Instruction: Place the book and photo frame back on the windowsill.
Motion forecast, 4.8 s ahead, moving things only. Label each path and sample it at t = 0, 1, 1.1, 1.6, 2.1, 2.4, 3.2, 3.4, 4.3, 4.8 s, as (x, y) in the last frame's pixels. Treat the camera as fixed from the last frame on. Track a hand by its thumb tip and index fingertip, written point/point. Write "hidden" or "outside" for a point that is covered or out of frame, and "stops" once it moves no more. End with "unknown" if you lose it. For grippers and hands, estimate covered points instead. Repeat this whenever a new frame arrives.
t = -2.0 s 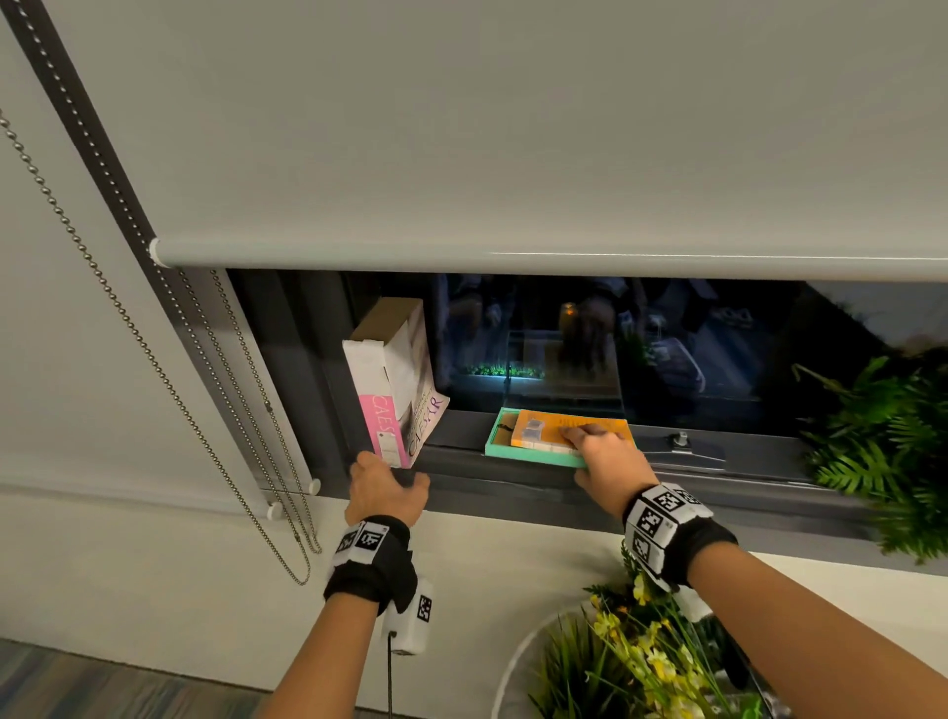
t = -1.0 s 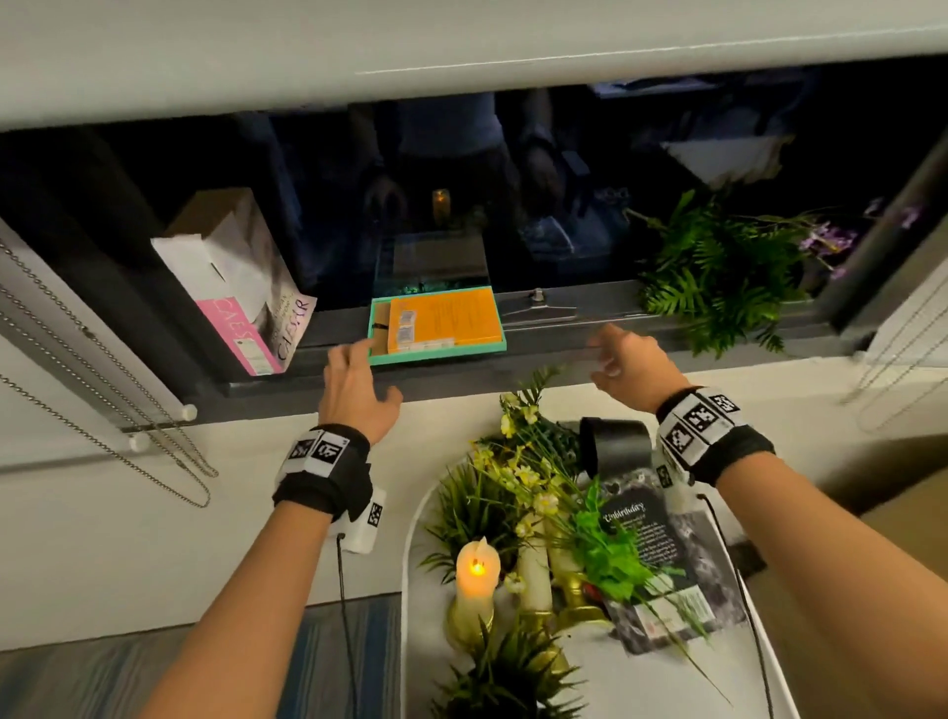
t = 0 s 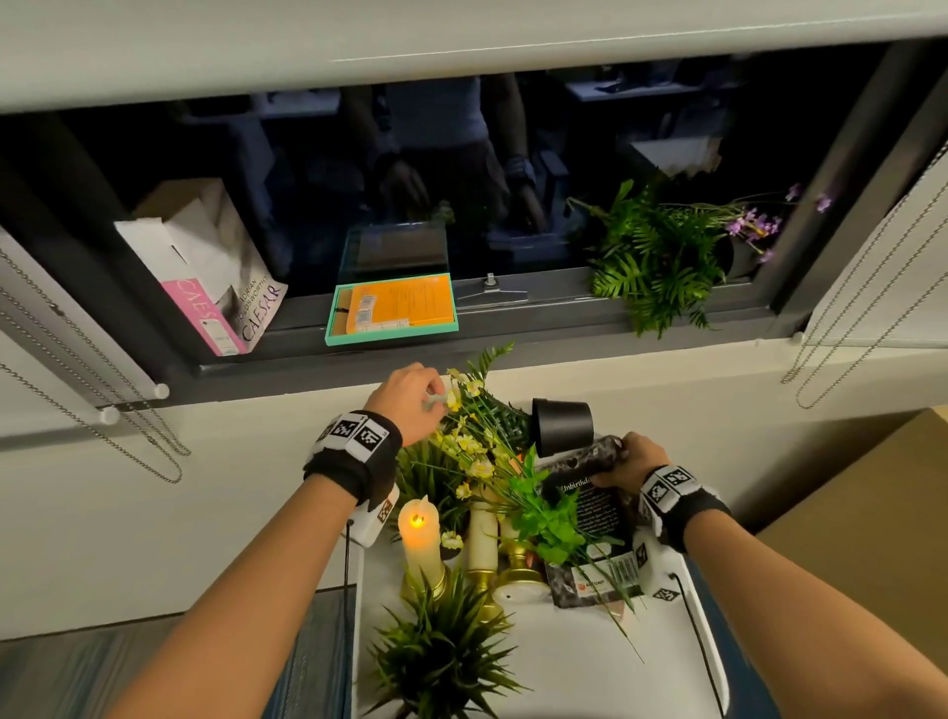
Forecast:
thick black book: (595, 522) (576, 397) (550, 357) (329, 231) (234, 259) (225, 266) (220, 259) (232, 264) stops
left hand: (441, 402)/(442, 396) (409, 364)/(417, 358) (406, 352)/(412, 342) (363, 322)/(335, 269) (282, 327)/(268, 300) (257, 332)/(227, 335) (262, 320)/(150, 286) (274, 335)/(165, 309) (436, 390)/(441, 396) (433, 400)/(441, 407)
right hand: (592, 481)/(619, 455) (598, 346)/(632, 328) (575, 308)/(612, 290) (355, 186)/(384, 168) (222, 240)/(253, 217) (205, 277)/(238, 236) (221, 281)/(195, 206) (263, 287)/(245, 212) (620, 394)/(619, 386) (594, 567)/(595, 520)

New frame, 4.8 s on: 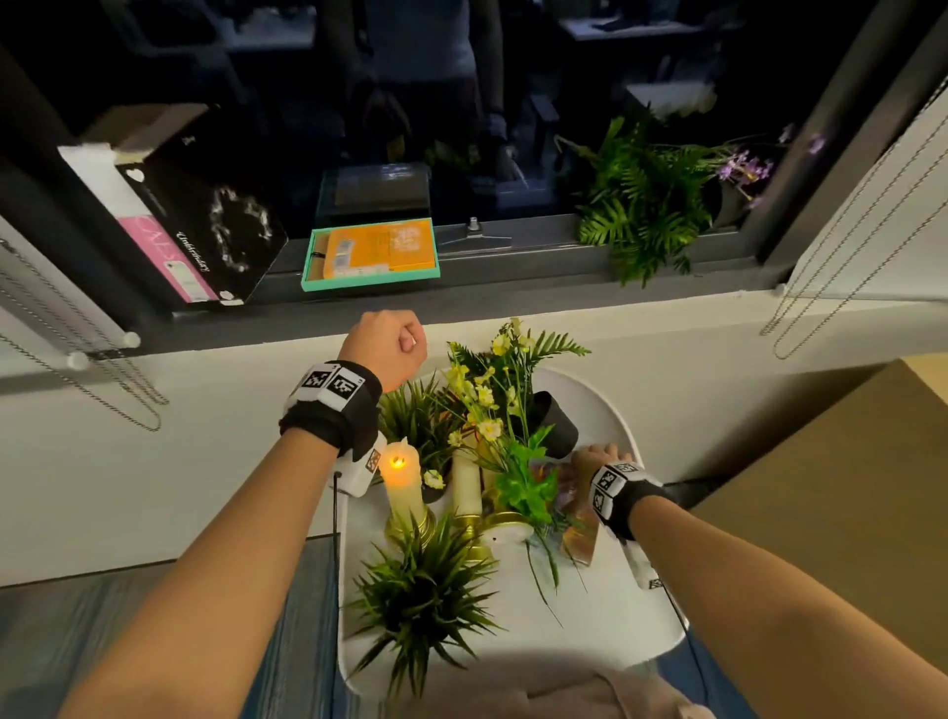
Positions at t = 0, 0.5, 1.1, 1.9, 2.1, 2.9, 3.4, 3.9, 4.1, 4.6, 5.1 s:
teal photo frame: (372, 254) (372, 254) (372, 254) (372, 254) (372, 254) (372, 254) (372, 254) (356, 248) (351, 247) (358, 240) (341, 234)
thin orange and green book: (379, 249) (379, 249) (379, 249) (379, 249) (379, 249) (379, 249) (379, 249) (356, 237) (352, 237) (366, 228) (351, 211)
colorful book with orange circle: (567, 511) (564, 516) (565, 484) (568, 374) (551, 323) (454, 196) (258, 137) (166, 156) (191, 183) (218, 180) (217, 194)
left hand: (413, 345)/(422, 352) (394, 354)/(402, 362) (403, 348)/(412, 355) (403, 334)/(411, 341) (405, 321)/(410, 329) (369, 239)/(370, 233) (239, 138)/(189, 125) (176, 157)/(119, 155) (202, 187)/(158, 187) (238, 193)/(202, 191) (230, 194)/(194, 212)
right hand: (571, 508)/(574, 466) (558, 521)/(568, 485) (567, 461)/(584, 450) (573, 351)/(586, 337) (567, 298)/(576, 275) (515, 187)/(514, 176) (358, 150)/(351, 147) (342, 251)/(330, 215) (327, 271)/(310, 227) (321, 303)/(303, 251) (272, 263)/(260, 199)

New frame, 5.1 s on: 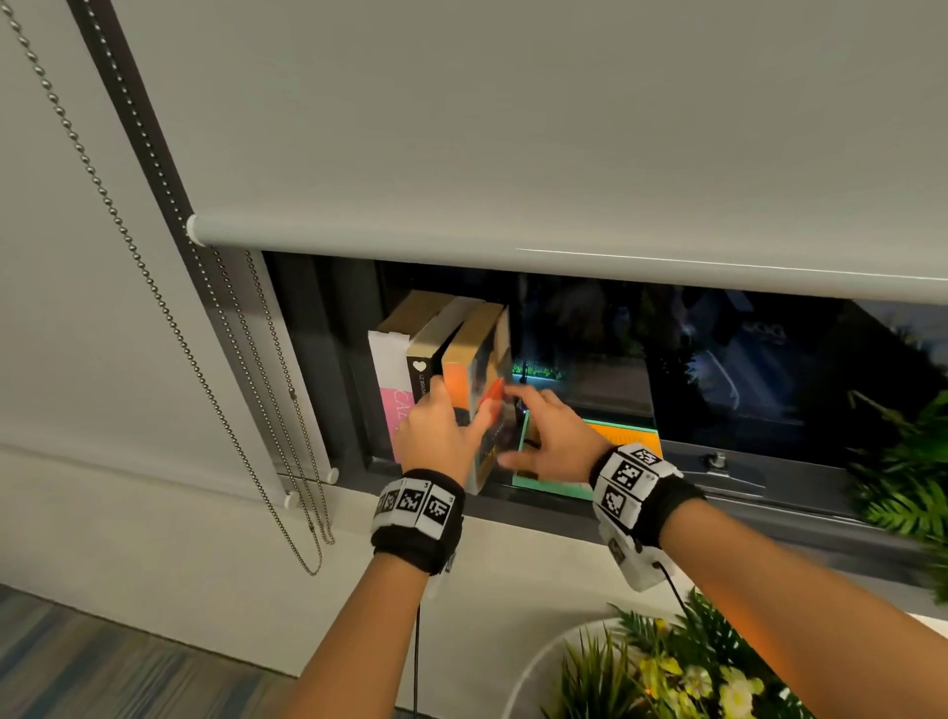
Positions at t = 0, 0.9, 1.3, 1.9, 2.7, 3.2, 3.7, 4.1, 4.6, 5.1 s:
teal photo frame: (590, 457) (590, 457) (590, 457) (591, 462) (703, 464) (702, 463) (699, 462) (703, 466) (674, 462) (674, 462)
thin orange and green book: (613, 443) (613, 443) (613, 443) (602, 458) (696, 446) (700, 451) (704, 410) (684, 382) (599, 384) (584, 397)
left hand: (491, 392)/(450, 399) (450, 431)/(421, 413) (448, 427)/(427, 435) (529, 492)/(523, 472) (613, 475)/(616, 447) (611, 496)/(615, 466) (611, 494)/(610, 460) (616, 503)/(608, 452) (580, 496)/(561, 448) (540, 443)/(505, 406)
right hand: (500, 460)/(504, 390) (465, 380)/(477, 326) (474, 425)/(492, 318) (608, 511)/(562, 438) (683, 486)/(655, 430) (645, 482)/(617, 425) (677, 412)/(648, 393) (691, 366)/(702, 338) (602, 371)/(616, 335) (621, 394)/(641, 371)

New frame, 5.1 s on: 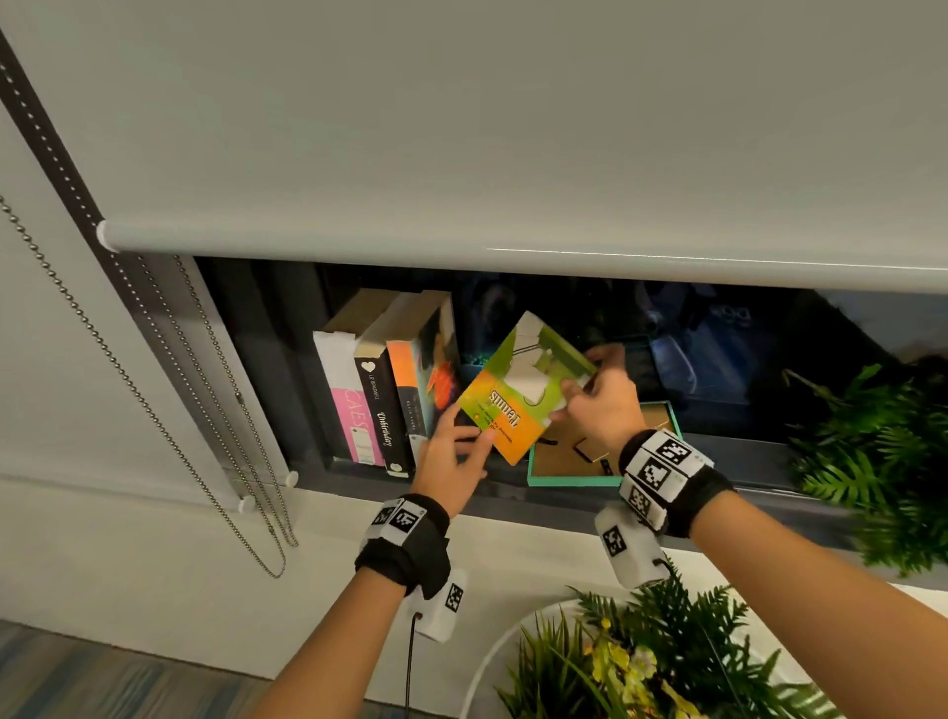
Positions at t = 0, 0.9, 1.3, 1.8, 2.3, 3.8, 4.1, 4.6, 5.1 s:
teal photo frame: (600, 446) (600, 446) (600, 446) (600, 446) (609, 451) (551, 389) (536, 389) (519, 379) (507, 379)
thin orange and green book: (526, 387) (478, 365) (463, 389) (450, 392) (445, 383) stops
left hand: (490, 433)/(458, 399) (484, 383)/(475, 344) (390, 405)/(375, 393) (396, 417)/(394, 414) (456, 459)/(453, 459) (502, 402)/(499, 387) (495, 415)/(488, 391) (482, 446)/(479, 425) (477, 454)/(475, 441)
right hand: (567, 382)/(585, 359) (476, 420)/(493, 374) (462, 421)/(465, 398) (457, 444)/(458, 383) (582, 492)/(560, 430) (570, 409)/(564, 380) (557, 412)/(551, 398) (542, 397)/(543, 381) (531, 396)/(535, 384)

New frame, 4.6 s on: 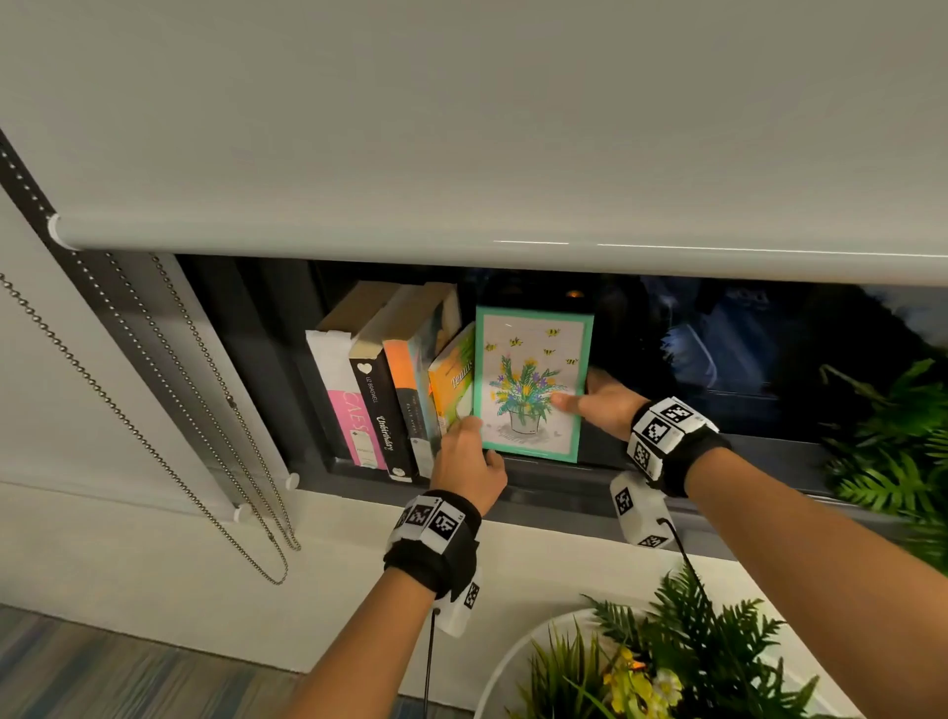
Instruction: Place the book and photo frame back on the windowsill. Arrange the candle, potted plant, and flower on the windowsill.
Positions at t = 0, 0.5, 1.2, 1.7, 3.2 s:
left hand: (490, 450)/(486, 427) (485, 459)/(482, 445) (490, 458)/(489, 446) (495, 467)/(490, 433) (923, 423)/(936, 415)
right hand: (553, 398)/(555, 379) (542, 396)/(546, 382) (539, 398)/(541, 377) (544, 403)/(549, 384) outside

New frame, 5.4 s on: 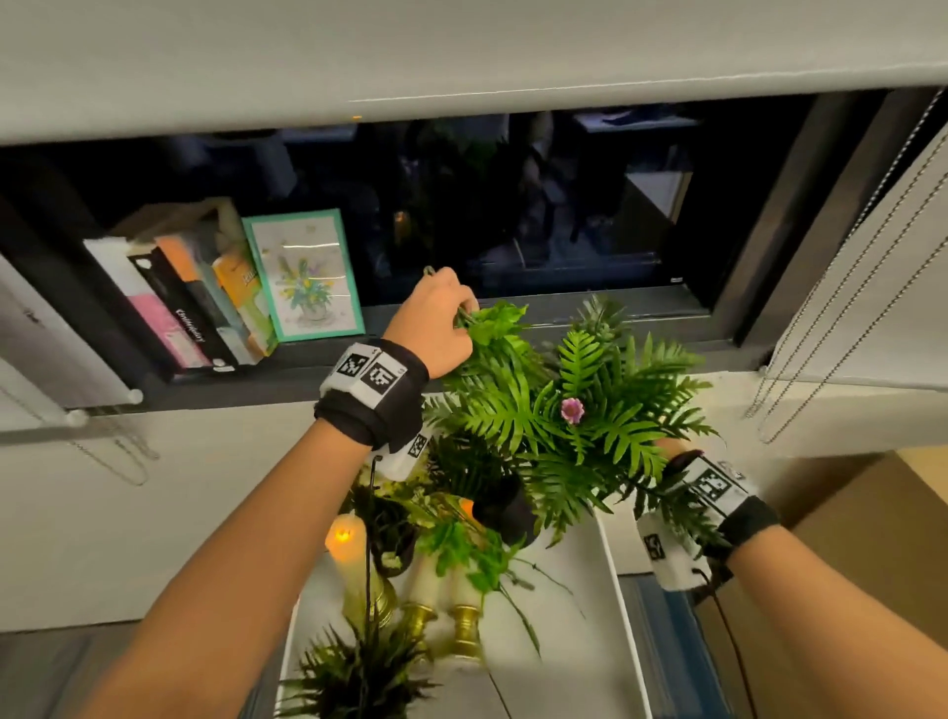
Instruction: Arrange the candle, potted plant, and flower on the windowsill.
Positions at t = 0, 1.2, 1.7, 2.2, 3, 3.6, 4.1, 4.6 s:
potted fern with pink bloom: (585, 418) hidden hidden (540, 541) (521, 582) stops
purple flower bunch: (511, 338) (438, 368) (439, 332) (442, 347) (400, 234) (437, 304) (556, 333) (523, 315)
left hand: (454, 331)/(470, 320) (326, 354)/(336, 335) (301, 379)/(299, 365) (313, 387)/(313, 368) (317, 356)/(312, 369) (392, 440)/(402, 453) (422, 454)/(423, 395) (379, 552)/(385, 502)

